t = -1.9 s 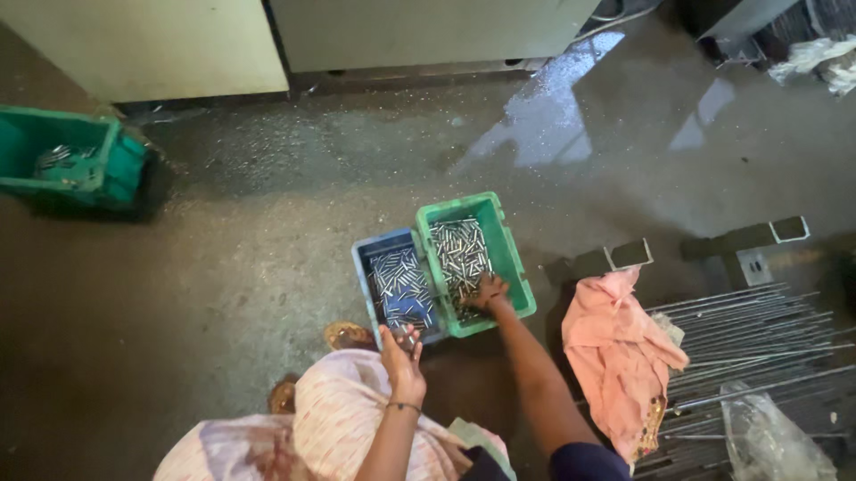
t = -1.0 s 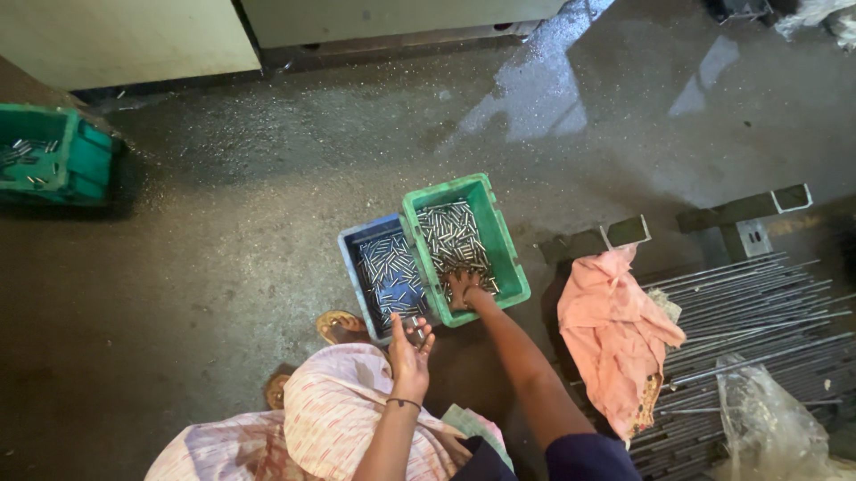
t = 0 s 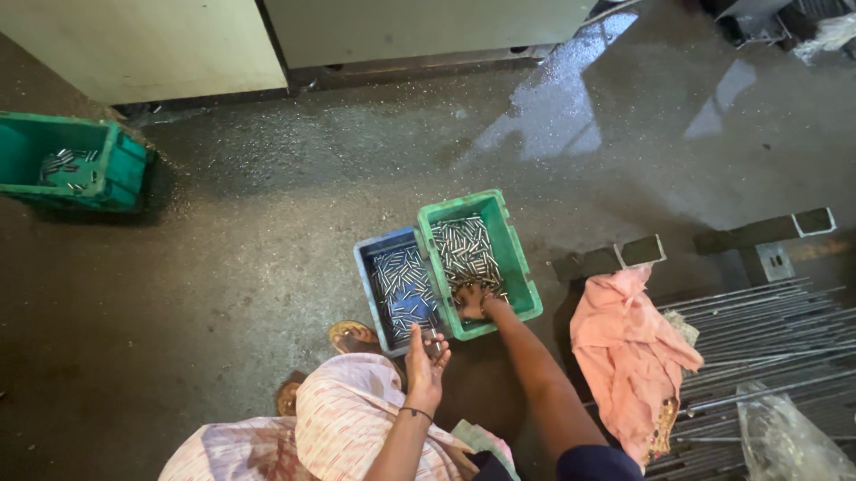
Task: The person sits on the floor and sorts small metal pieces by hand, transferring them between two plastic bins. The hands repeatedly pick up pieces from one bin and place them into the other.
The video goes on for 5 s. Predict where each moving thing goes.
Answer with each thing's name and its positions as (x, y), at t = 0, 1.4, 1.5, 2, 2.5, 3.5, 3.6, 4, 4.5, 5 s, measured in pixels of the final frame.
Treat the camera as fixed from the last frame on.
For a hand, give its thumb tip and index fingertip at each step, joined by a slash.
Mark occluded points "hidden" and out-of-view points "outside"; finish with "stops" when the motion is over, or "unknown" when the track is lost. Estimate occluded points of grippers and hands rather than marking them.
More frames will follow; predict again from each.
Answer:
bunch of small metal pins: (433, 347) (437, 339) (436, 339) (431, 338) (430, 356) (429, 375) stops
handful of small metal pins: (464, 299) (500, 280) (506, 274) (493, 289) hidden hidden hidden hidden hidden hidden
left hand: (411, 316)/(427, 331) (416, 311)/(433, 327) (415, 312)/(430, 328) (405, 312)/(429, 316) (398, 324)/(423, 315) (407, 329)/(443, 344) (411, 329)/(443, 343) (390, 327)/(414, 339) (400, 327)/(431, 338) (397, 329)/(433, 343)
right hand: (444, 316)/(446, 286) (506, 246)/(498, 245) (527, 244)/(510, 240) (506, 250)/(495, 255) (452, 327)/(437, 330) (427, 349)/(423, 341) (427, 347)/(424, 339) (435, 332)/(427, 324) (429, 348)/(422, 336) (422, 364)/(417, 347)

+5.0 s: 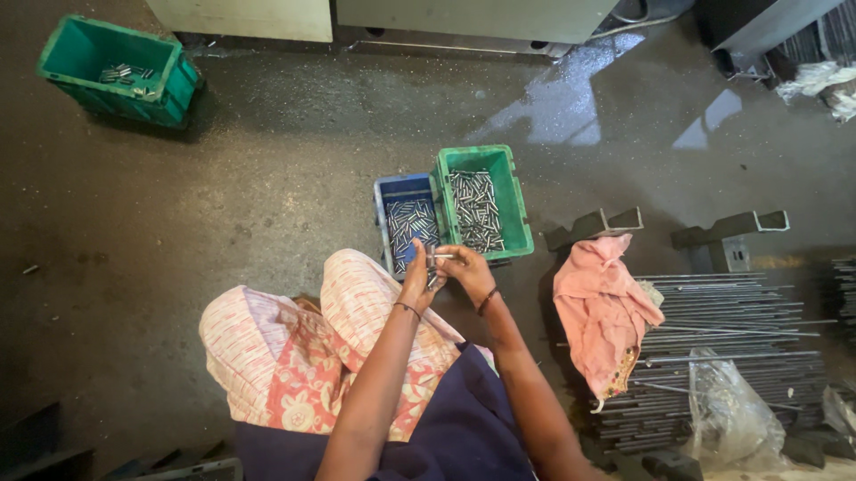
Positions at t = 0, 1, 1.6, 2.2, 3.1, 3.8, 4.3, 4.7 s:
left hand: (414, 229)/(443, 245) (421, 226)/(449, 242) (419, 227)/(443, 241) (420, 227)/(447, 243) (392, 229)/(416, 240) (402, 224)/(435, 234) (410, 225)/(440, 235) (415, 225)/(445, 233)
right hand: (433, 255)/(430, 243) (422, 273)/(435, 252) (445, 252)/(444, 239) (440, 249)/(434, 242) (438, 238)/(437, 220) (424, 264)/(430, 242) (436, 248)/(436, 236) (437, 247)/(438, 238)

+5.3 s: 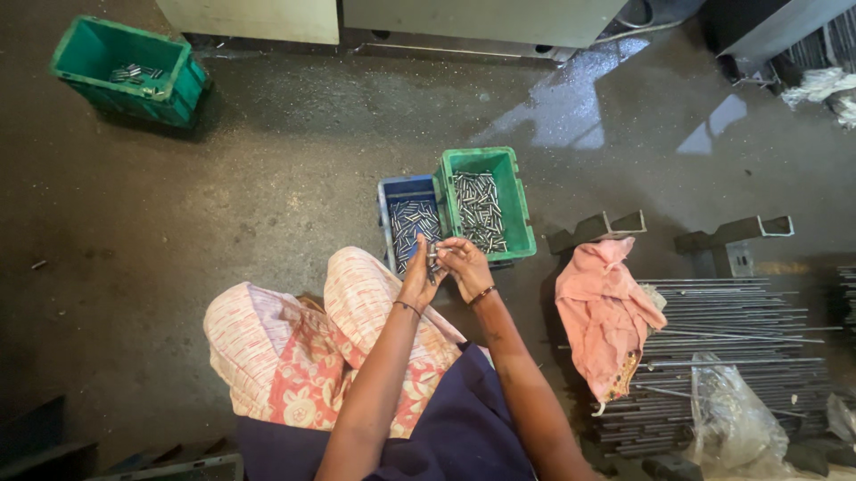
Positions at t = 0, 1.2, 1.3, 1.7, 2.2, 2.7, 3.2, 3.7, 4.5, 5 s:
bunch of small metal pins: (433, 259) (433, 263) (431, 265) (435, 264) (417, 254) (427, 262) (428, 258) (430, 263) stops
left hand: (420, 225)/(444, 233) (418, 225)/(440, 239) (415, 226)/(440, 241) (423, 226)/(455, 242) (388, 225)/(416, 233) (404, 223)/(437, 237) (403, 225)/(436, 239) (407, 224)/(437, 240) (423, 225)/(442, 239) (421, 229)/(434, 247)
right hand: (439, 246)/(443, 235) (444, 245)/(443, 238) (439, 245)/(435, 240) (434, 243)/(429, 241) (423, 264)/(430, 250) (428, 250)/(421, 245) (432, 250)/(432, 260) (428, 259)/(423, 254) (428, 254)/(425, 246) (426, 258)/(423, 255)

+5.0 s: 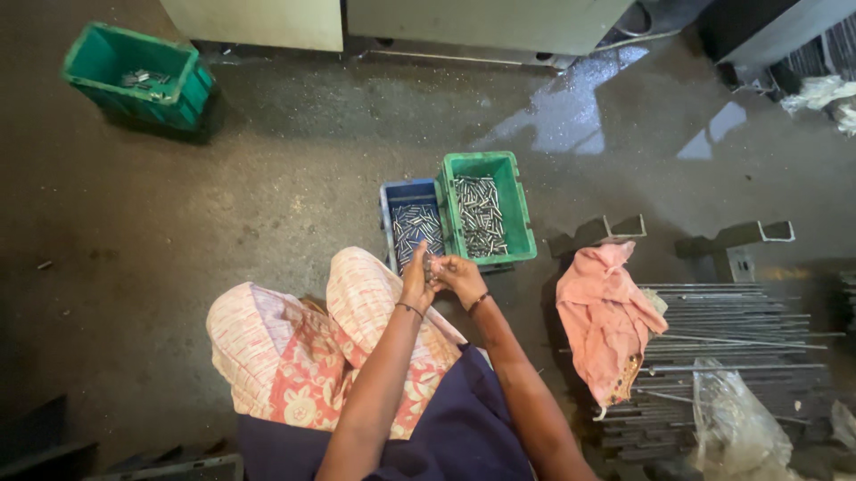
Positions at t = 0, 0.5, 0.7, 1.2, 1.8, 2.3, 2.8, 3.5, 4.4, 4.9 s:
left hand: (422, 230)/(434, 248) (413, 226)/(434, 241) (413, 222)/(446, 235) (414, 225)/(443, 238) (421, 230)/(450, 246) (396, 231)/(411, 240) (402, 230)/(414, 239) (400, 230)/(410, 246) (418, 228)/(449, 243) (418, 224)/(454, 240)
right hand: (426, 259)/(424, 256) (458, 245)/(447, 259) (437, 260)/(438, 249) (443, 264)/(439, 257) (436, 263)/(429, 255) (443, 250)/(447, 234) (422, 317)/(435, 314) (439, 299)/(443, 302) (435, 258)/(427, 252) (456, 245)/(442, 249)

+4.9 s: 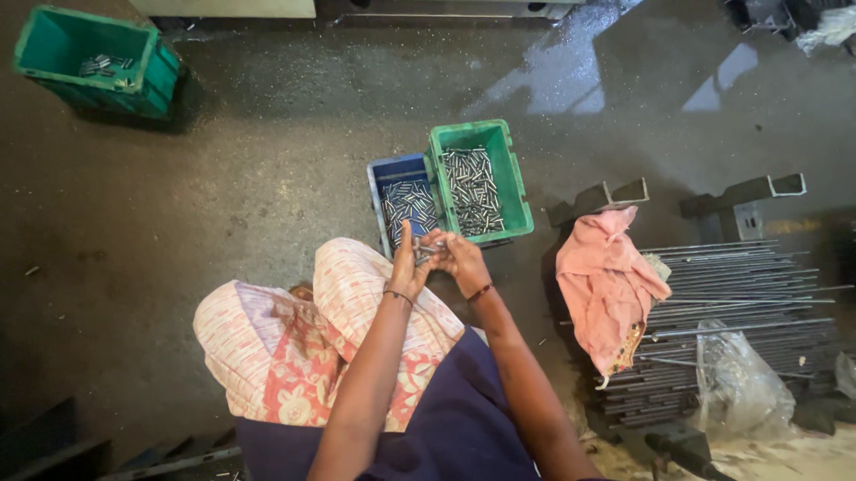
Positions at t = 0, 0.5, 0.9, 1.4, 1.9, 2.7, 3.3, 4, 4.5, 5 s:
left hand: (404, 209)/(444, 223) (405, 211)/(448, 220) (413, 211)/(446, 226) (405, 210)/(438, 223) (398, 211)/(437, 224) (410, 213)/(433, 230) (404, 211)/(437, 226) (418, 212)/(440, 225) (430, 214)/(444, 228) (397, 212)/(410, 220)
right hand: (446, 228)/(432, 233) (422, 250)/(420, 245) (423, 248)/(419, 239) (448, 232)/(435, 242) (428, 251)/(421, 242) (424, 242)/(417, 243) (431, 243)/(424, 240) (423, 242)/(420, 237) (424, 242)/(425, 237) (409, 252)/(411, 254)

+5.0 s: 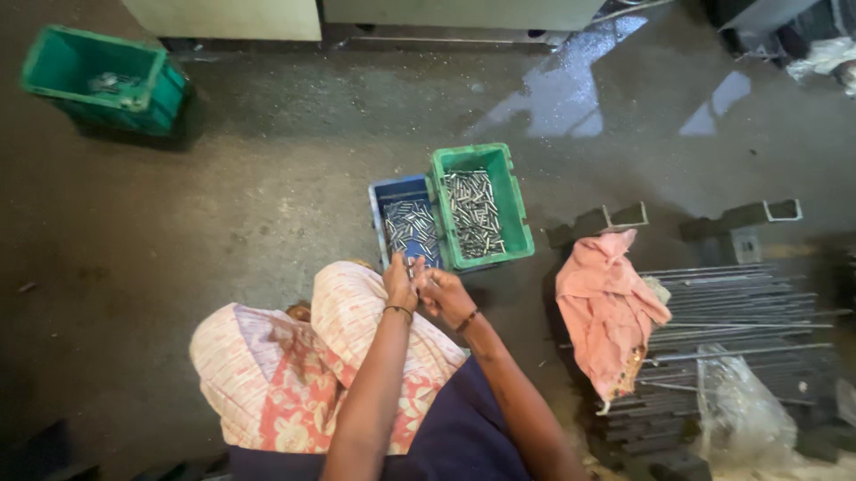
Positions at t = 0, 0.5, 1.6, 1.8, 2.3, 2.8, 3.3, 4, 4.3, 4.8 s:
bunch of small metal pins: (411, 269) (415, 260) (431, 261) (434, 261) (433, 260) (433, 262) (429, 260) (438, 267) (439, 279) (437, 285)
handful of small metal pins: hidden hidden hidden hidden (464, 242) (501, 200) (493, 213) hidden hidden hidden
left hand: (400, 235)/(412, 243) (392, 233)/(409, 247) (418, 236)/(431, 250) (420, 234)/(432, 249) (421, 233)/(431, 249) (420, 233)/(430, 248) (407, 230)/(424, 240) (425, 235)/(439, 232) (423, 242)/(443, 243) (423, 237)/(457, 263)
right hand: (411, 276)/(413, 277) (445, 201)/(460, 186) (445, 233)/(447, 222) (444, 254)/(434, 237) (446, 253)/(444, 239) (515, 168)/(501, 172) (499, 182)/(491, 177) (437, 243)/(434, 236) (443, 253)/(443, 248) (445, 261)/(439, 256)

